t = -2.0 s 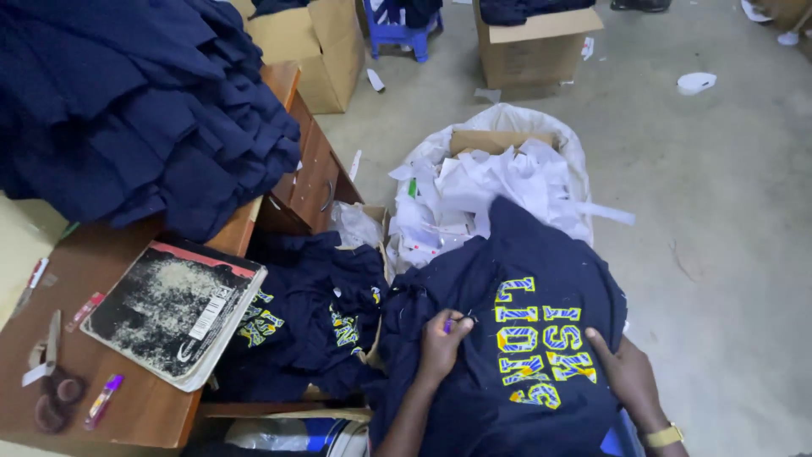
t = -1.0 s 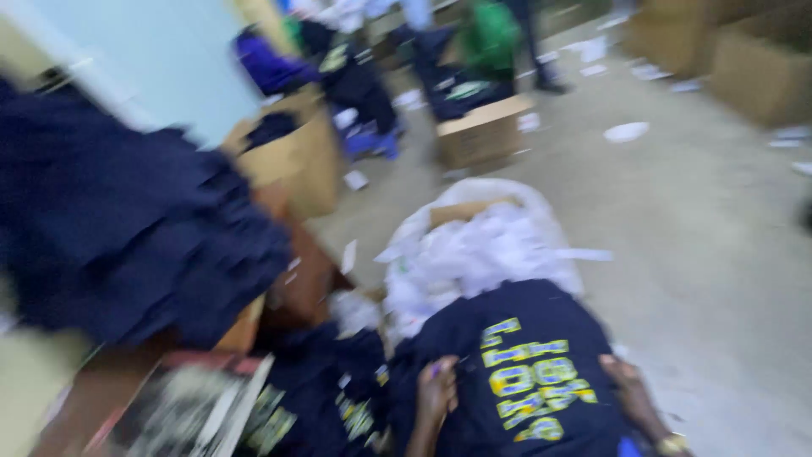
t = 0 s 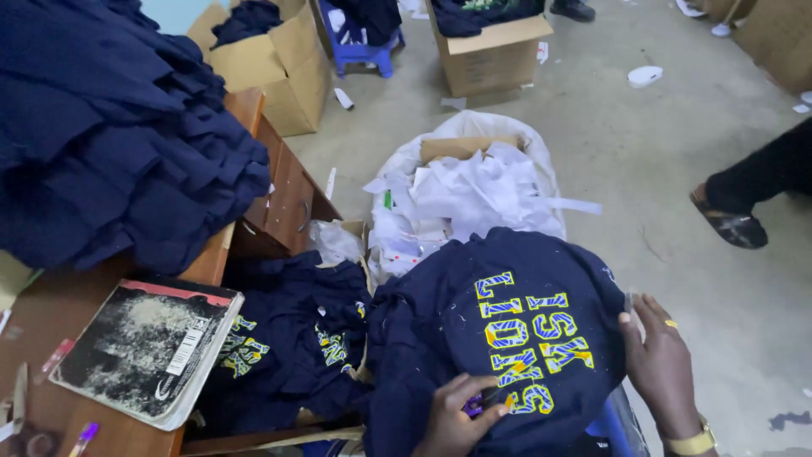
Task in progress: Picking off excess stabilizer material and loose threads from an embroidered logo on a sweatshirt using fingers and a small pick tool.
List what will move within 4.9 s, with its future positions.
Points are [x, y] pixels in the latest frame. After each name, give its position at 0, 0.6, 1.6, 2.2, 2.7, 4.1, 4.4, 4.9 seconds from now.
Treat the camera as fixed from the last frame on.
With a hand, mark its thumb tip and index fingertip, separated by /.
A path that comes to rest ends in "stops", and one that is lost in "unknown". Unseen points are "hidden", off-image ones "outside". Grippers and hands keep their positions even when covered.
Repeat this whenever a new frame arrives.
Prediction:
navy sweatshirt with ISK LIONS logo: [510, 328] [506, 334] [496, 334] [492, 366] [517, 373] [512, 381] [511, 390] [508, 389]
purple thread snips: [487, 396] [442, 319] [443, 364] [436, 354] [461, 360] [477, 367] [474, 370] [472, 376]
left hand: [503, 407]/[493, 380] [460, 318]/[443, 318] [474, 354]/[467, 356] [448, 334]/[448, 333] [477, 363]/[464, 322] [479, 372]/[478, 350] [471, 376]/[476, 352] [471, 379]/[475, 355]
right hand: [628, 320]/[630, 302] [507, 367]/[504, 371] [509, 343]/[506, 318] [496, 368]/[490, 369] [521, 336]/[506, 332] [518, 342]/[506, 342] [514, 356]/[506, 361] [513, 358]/[506, 362]

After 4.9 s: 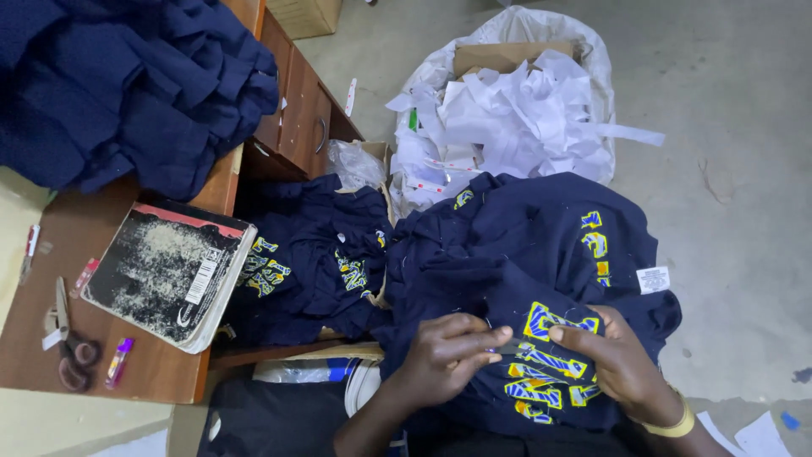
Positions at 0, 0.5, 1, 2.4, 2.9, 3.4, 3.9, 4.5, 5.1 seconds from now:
purple thread snips: [500, 349] [497, 349] [497, 345] [510, 358] [503, 346] [508, 342] [509, 343] [517, 350] [525, 354]
left hand: [498, 351]/[507, 329] [496, 351]/[508, 332] [496, 347]/[502, 322] [517, 355]/[511, 328] [513, 345]/[504, 321] [516, 343]/[509, 322] [515, 345]/[508, 323] [519, 352]/[514, 331] [528, 355]/[518, 334]
right hand: [549, 329]/[538, 328] [542, 328]/[534, 334] [540, 341]/[536, 309] [567, 316]/[566, 298] [563, 320]/[562, 301] [561, 319]/[562, 301] [560, 320]/[562, 304] [560, 316]/[570, 308] [562, 313]/[582, 315]

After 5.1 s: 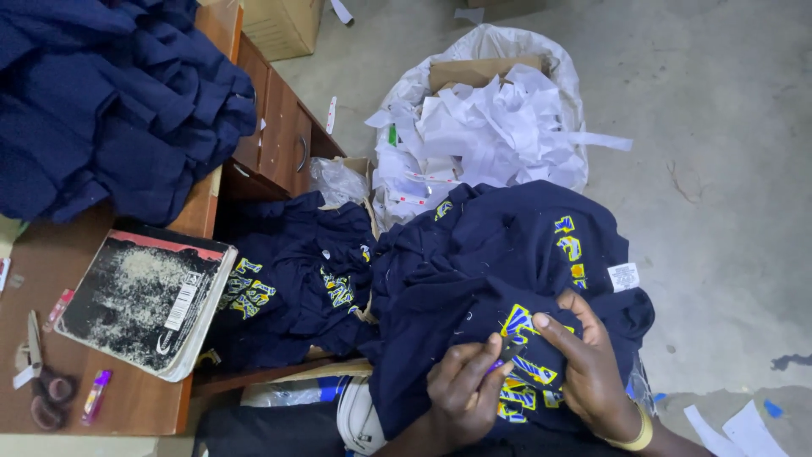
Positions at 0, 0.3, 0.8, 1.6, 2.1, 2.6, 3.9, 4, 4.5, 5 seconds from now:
navy sweatshirt with ISK LIONS logo: [525, 366] [526, 368] [527, 369] [521, 372] [525, 371] [533, 347] [525, 346] [522, 351] [519, 350] [517, 335]
purple thread snips: [502, 359] [504, 353] [505, 358] [503, 349] [502, 353] [512, 342] [489, 315] [488, 321] [483, 318] [490, 327]
left hand: [505, 361]/[494, 339] [508, 355]/[497, 337] [508, 362]/[499, 345] [508, 349]/[497, 334] [505, 352]/[495, 333] [520, 348]/[517, 332] [497, 323]/[503, 313] [497, 325]/[503, 313] [494, 320]/[501, 312] [489, 330]/[487, 313]
right hand: [537, 317]/[556, 318] [538, 323]/[560, 319] [546, 319]/[561, 319] [538, 335]/[528, 340] [546, 329]/[544, 338] [556, 307]/[553, 319] [529, 286]/[560, 318] [526, 288]/[566, 318] [522, 289]/[559, 320] [532, 306]/[520, 274]

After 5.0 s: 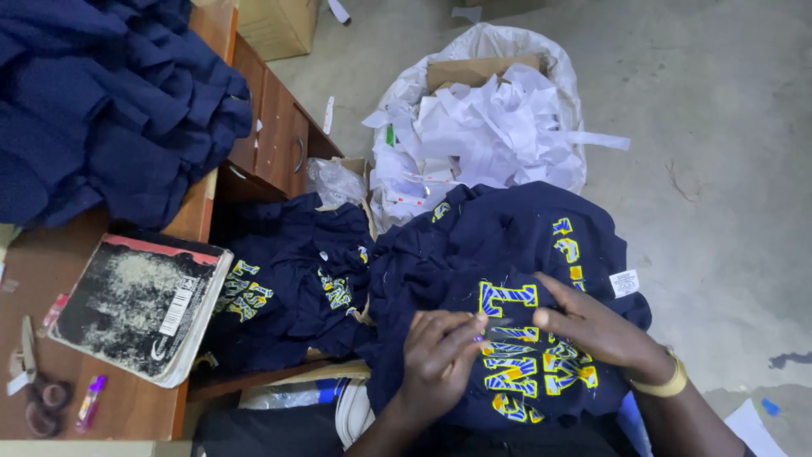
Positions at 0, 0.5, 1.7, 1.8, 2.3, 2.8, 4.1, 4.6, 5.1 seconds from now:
purple thread snips: [487, 334] [485, 337] [484, 348] [479, 345] [478, 348] [480, 342] [479, 342] [479, 339] [481, 348]
left hand: [487, 337]/[484, 320] [489, 341]/[488, 326] [475, 349]/[478, 338] [473, 348]/[475, 337] [475, 346]/[480, 341] [479, 343]/[487, 335] [476, 341]/[480, 336] [492, 348]/[499, 337] [489, 350]/[496, 342]
right hand: [530, 312]/[517, 278] [528, 285]/[503, 281] [537, 288]/[508, 294] [542, 307]/[523, 291] [538, 333]/[526, 294] [531, 301]/[508, 297] [536, 301]/[509, 299] [524, 305]/[504, 303] [522, 310]/[503, 308]

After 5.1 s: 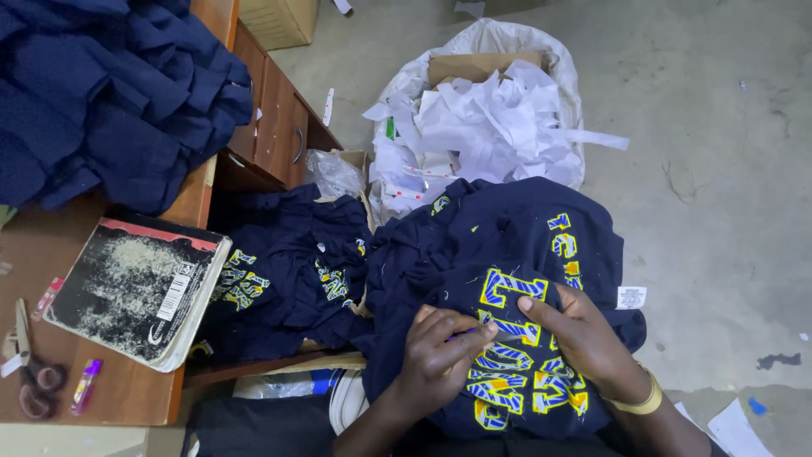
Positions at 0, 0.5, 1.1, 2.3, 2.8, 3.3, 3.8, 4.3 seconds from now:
navy sweatshirt with ISK LIONS logo: [513, 343] [511, 343] [510, 337] [491, 288] [497, 293] [503, 305] stops
purple thread snips: [480, 334] [480, 331] [423, 311] [386, 320] [425, 339] [458, 340] [453, 353] [452, 344]
left hand: [488, 336]/[495, 328] [477, 330]/[474, 315] [463, 321]/[452, 290] [421, 304]/[416, 304] [448, 310]/[439, 316] [464, 337]/[452, 294] [467, 350]/[453, 320] [464, 342]/[452, 318]
right hand: [521, 297]/[502, 296] [532, 295]/[512, 289] [530, 298]/[514, 298] [545, 337]/[540, 312] [510, 348]/[501, 329] [530, 346]/[517, 289] [524, 344]/[511, 291] [524, 346]/[516, 301]

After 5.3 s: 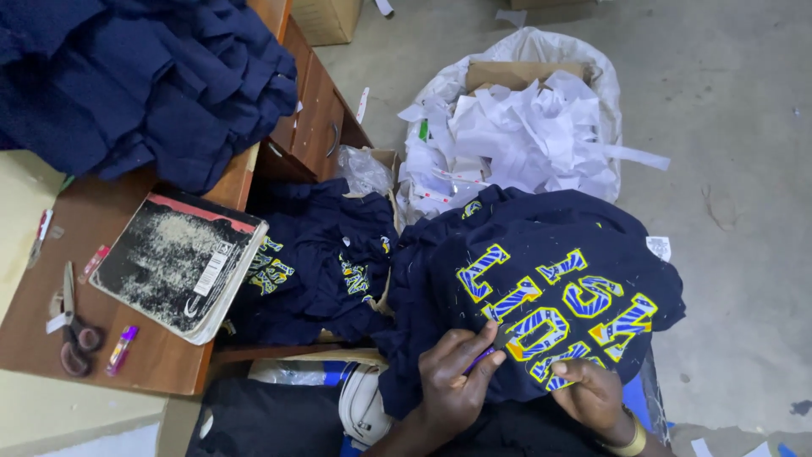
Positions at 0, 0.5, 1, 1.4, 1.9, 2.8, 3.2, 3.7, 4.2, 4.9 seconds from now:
purple thread snips: [488, 352] [500, 364] [500, 350] [501, 350] [502, 346] [517, 352] [519, 349] [520, 351] [515, 349] [524, 346]
left hand: [501, 351]/[493, 326] [508, 364]/[504, 336] [504, 349]/[499, 326] [510, 350]/[504, 323] [509, 344]/[503, 324] [525, 355]/[519, 327] stops
right hand: [553, 370]/[555, 352] [547, 373]/[554, 362] [549, 375]/[547, 366] [546, 369]/[539, 357] [546, 361]/[547, 340] [548, 365]/[571, 333] [551, 363]/[566, 333] [551, 372]/[567, 342] [556, 359]/[572, 325] [550, 369]/[565, 343]

